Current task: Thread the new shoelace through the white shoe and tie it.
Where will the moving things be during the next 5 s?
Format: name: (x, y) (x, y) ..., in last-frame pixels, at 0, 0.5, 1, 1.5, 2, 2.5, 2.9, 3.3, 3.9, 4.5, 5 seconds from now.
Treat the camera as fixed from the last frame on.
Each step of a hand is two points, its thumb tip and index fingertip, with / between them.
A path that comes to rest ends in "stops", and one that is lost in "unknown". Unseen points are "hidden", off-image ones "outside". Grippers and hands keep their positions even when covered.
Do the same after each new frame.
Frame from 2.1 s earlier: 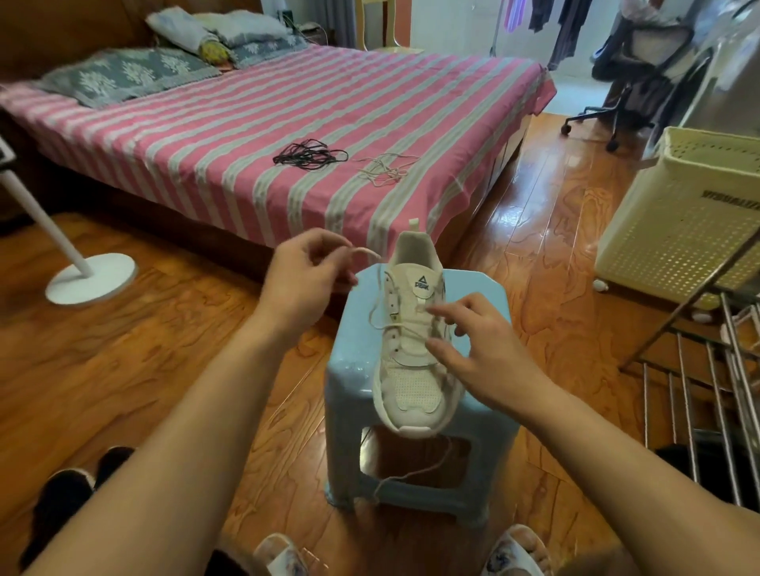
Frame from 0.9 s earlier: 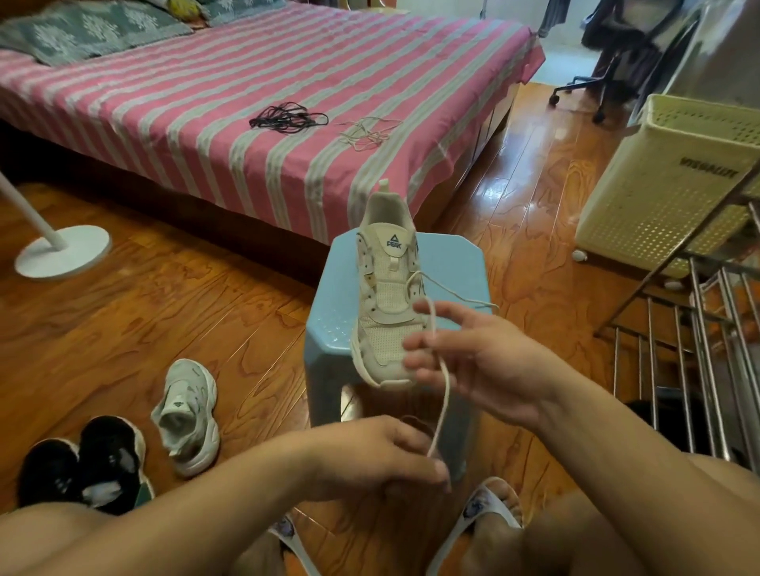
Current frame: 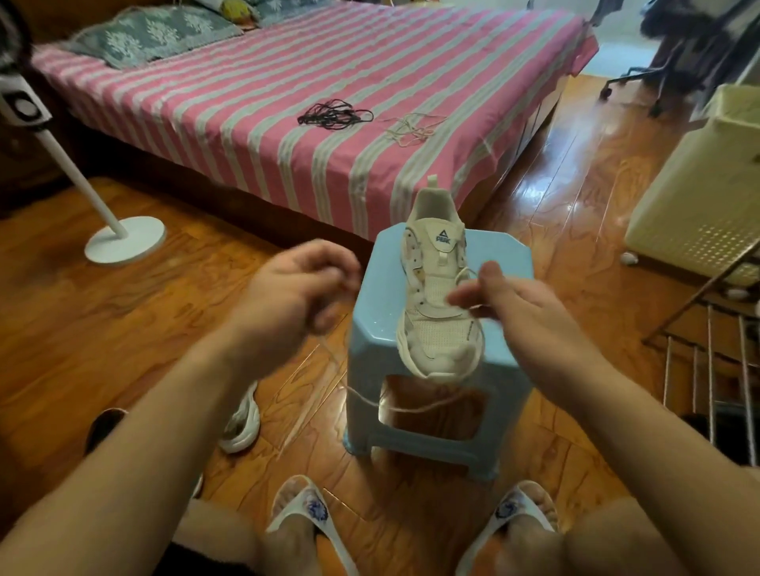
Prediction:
white sneaker: (437, 289) (437, 289) (437, 289) (437, 289) (433, 281) (437, 278) (437, 279) (437, 278) (437, 285) (433, 285) (432, 273)
white shoelace: (433, 398) (462, 305) (488, 372) (462, 313) (438, 343) (443, 346) (445, 344) (447, 342) (447, 343) (448, 340) (455, 386)
left hand: (335, 280)/(351, 277) (437, 379)/(453, 394) (491, 561)/outside (415, 313)/(428, 308) (420, 307)/(418, 312) (418, 306)/(420, 316) (418, 298)/(419, 311) (422, 294)/(419, 306) (418, 303)/(421, 302) (423, 303)/(430, 286) (418, 288)/(431, 281)
right hand: (472, 265)/(446, 297) (444, 318)/(443, 394) (564, 245)/(550, 252) (416, 333)/(422, 368) (436, 296)/(425, 285) (437, 302)/(416, 294) (433, 298)/(414, 289) (435, 301)/(415, 293) (423, 291)/(414, 289) (427, 294)/(425, 295) (422, 284)/(421, 275)

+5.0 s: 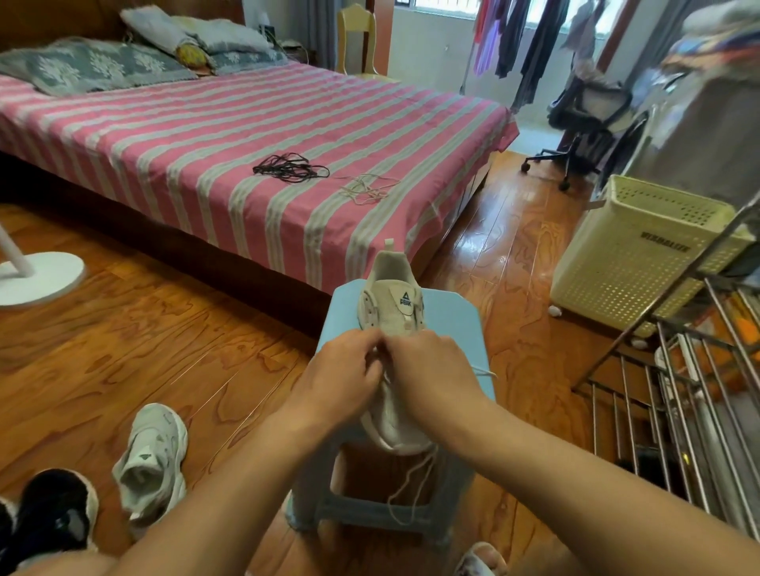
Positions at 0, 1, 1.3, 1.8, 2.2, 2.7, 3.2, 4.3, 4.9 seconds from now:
white sneaker: (394, 338) (408, 360) stops
white shoelace: (418, 457) (424, 386) (429, 380) (420, 380) (411, 386) (416, 374) (411, 379) (422, 369) (415, 325)
left hand: (380, 353)/(392, 345) (382, 240)/(405, 262) (450, 231)/(460, 249) (420, 235)/(434, 237) (432, 236)/(445, 236) (418, 284)/(424, 291) (375, 169)/(395, 198) (429, 152)/(450, 157) (444, 147)/(458, 157)
right hand: (384, 350)/(383, 339) (479, 317)/(467, 312) (487, 213)/(456, 207) (463, 165)/(444, 186) (389, 311)/(383, 313) (432, 201)/(413, 217) (412, 253)/(415, 279) (454, 117)/(436, 122) (391, 366)/(403, 316)

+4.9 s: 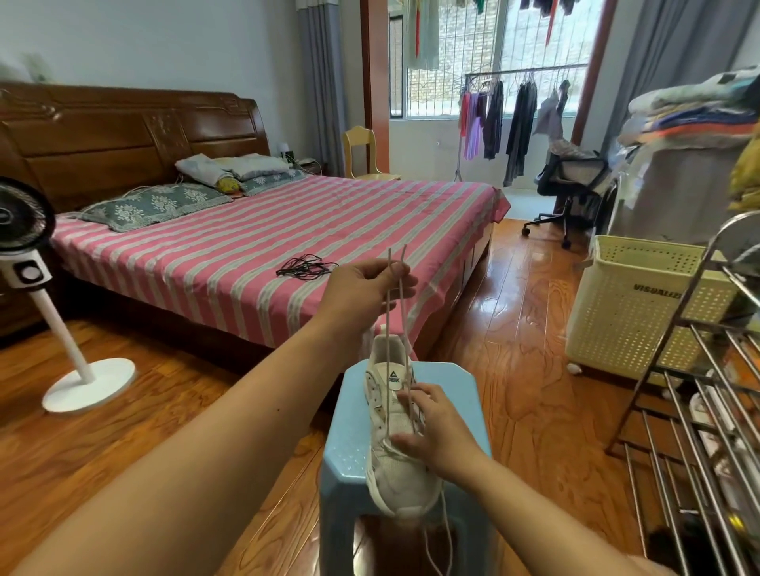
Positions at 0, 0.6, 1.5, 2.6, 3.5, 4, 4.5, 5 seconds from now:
white sneaker: (398, 428) (396, 428) (384, 428) (382, 430) (382, 432) (383, 429) stops
white shoelace: (392, 398) (388, 378) (382, 379) (409, 347) (387, 382) (394, 372) (377, 427) (386, 427)
left hand: (397, 267)/(408, 272) (396, 251)/(408, 260) (392, 250)/(404, 258) (373, 218)/(384, 226) (382, 319)/(400, 360) (388, 349)/(397, 380) (359, 382)/(359, 376) (376, 450)/(380, 443)
right hand: (388, 436)/(397, 391) (387, 448)/(419, 394) (377, 442)/(380, 453) (376, 412)/(393, 400) (375, 384)/(381, 409) (400, 283)/(395, 301) (386, 432)/(388, 423) (406, 410)/(407, 412)

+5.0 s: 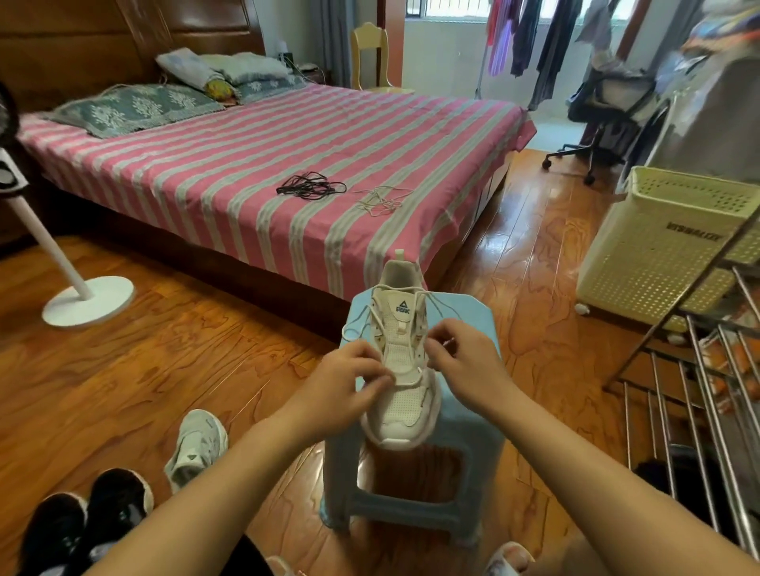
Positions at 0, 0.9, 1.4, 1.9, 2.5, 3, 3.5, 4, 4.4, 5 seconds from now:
white shoelace: (401, 356) (388, 343) (393, 346) (382, 305) (463, 389) (444, 380) (422, 382) (407, 375) (419, 379) (420, 377)
left hand: (390, 379)/(395, 373) (410, 389)/(372, 359) (385, 334)/(383, 336) (387, 307)/(400, 325) (408, 420)/(388, 437) (440, 328)/(451, 346) (408, 281)/(407, 273) (395, 289)/(389, 296) (411, 341)/(414, 325) (416, 350)/(429, 342)
right hand: (424, 340)/(425, 342) (385, 288)/(391, 303) (402, 314)/(419, 326) (397, 286)/(381, 320) (597, 293)/(585, 293) (443, 350)/(436, 371) (469, 327)/(458, 332) (434, 341)/(427, 338) (431, 358)/(428, 357) (428, 355)/(431, 362)

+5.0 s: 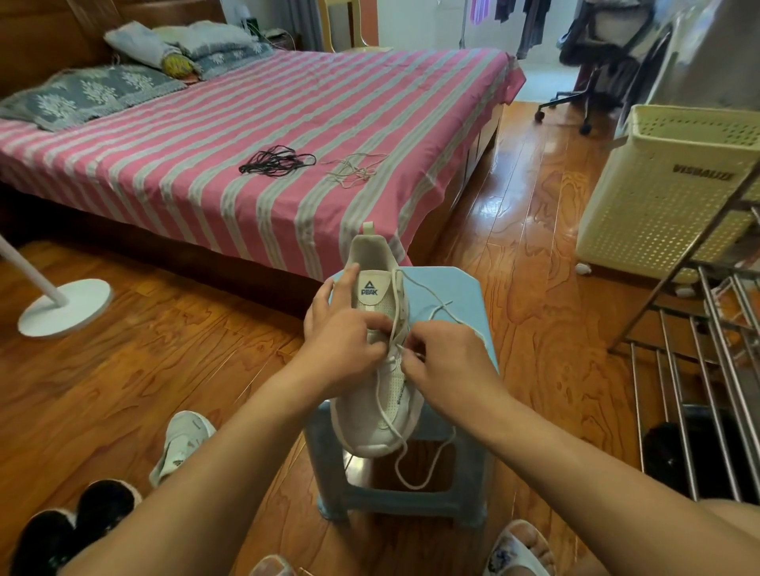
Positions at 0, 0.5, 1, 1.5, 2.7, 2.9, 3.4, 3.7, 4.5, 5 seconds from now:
white sneaker: (378, 350) (379, 349) (384, 349) (363, 352) (362, 347) (362, 346) (363, 346) (360, 347) (352, 347) (312, 357)
white shoelace: (394, 371) (395, 370) (400, 370) (385, 360) (377, 355) (376, 356) (357, 341) (344, 346) (356, 357) (346, 348)
left hand: (389, 338)/(403, 328) (392, 340)/(402, 333) (402, 335)/(407, 335) (347, 312)/(348, 317) (360, 338)/(353, 321) (348, 340)/(348, 336) (212, 281)/(216, 285) (207, 322)/(198, 306) (302, 341)/(311, 343) (359, 325)/(362, 274)
right hand: (402, 343)/(406, 351) (407, 348)/(410, 360) (403, 327)/(403, 314) (423, 361)/(413, 354) (386, 362)/(390, 304) (388, 362)/(390, 304) (406, 341)/(393, 306) (405, 369)/(393, 311) (366, 312)/(386, 333) (372, 224)/(354, 234)

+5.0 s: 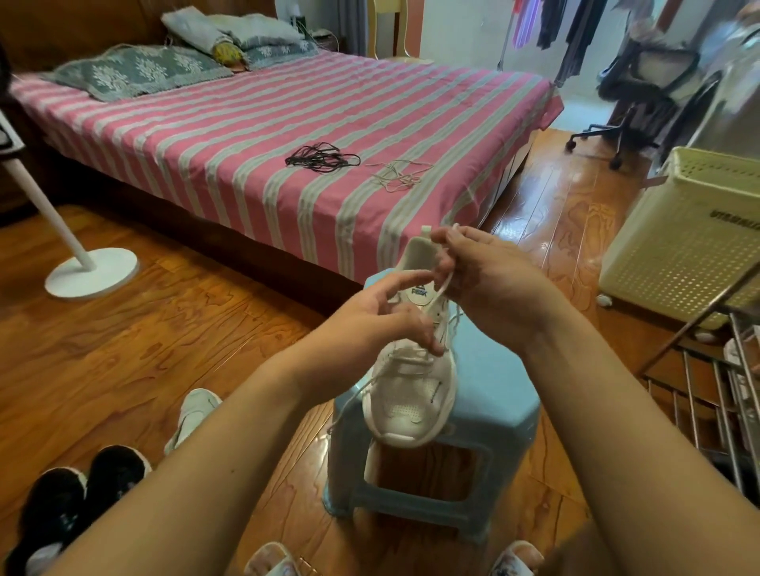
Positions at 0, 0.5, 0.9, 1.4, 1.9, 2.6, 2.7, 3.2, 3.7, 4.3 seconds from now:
white sneaker: (412, 354) (412, 354) (412, 354) (412, 354) (395, 342) (395, 342) (396, 341) (396, 344) (398, 339) (409, 340)
white shoelace: (410, 344) (394, 339) (399, 326) (357, 344) (374, 359) (376, 353) (375, 351) (368, 362) (416, 321) (440, 310)
left hand: (431, 324)/(432, 276) (362, 274)/(389, 291) (367, 334)/(392, 317) (342, 303)/(356, 315) (364, 342)/(367, 348) (375, 327)/(366, 338) (374, 327)/(367, 340) (372, 333)/(374, 334) (373, 328)/(377, 340) (391, 323)/(384, 340)
right hand: (449, 229)/(429, 237) (402, 276)/(396, 299) (388, 314)/(394, 344) (362, 352)/(376, 381) (389, 325)/(385, 317) (379, 335)/(377, 330) (380, 331)/(373, 328) (378, 335)/(373, 337) (542, 266)/(534, 271) (567, 254)/(564, 257)

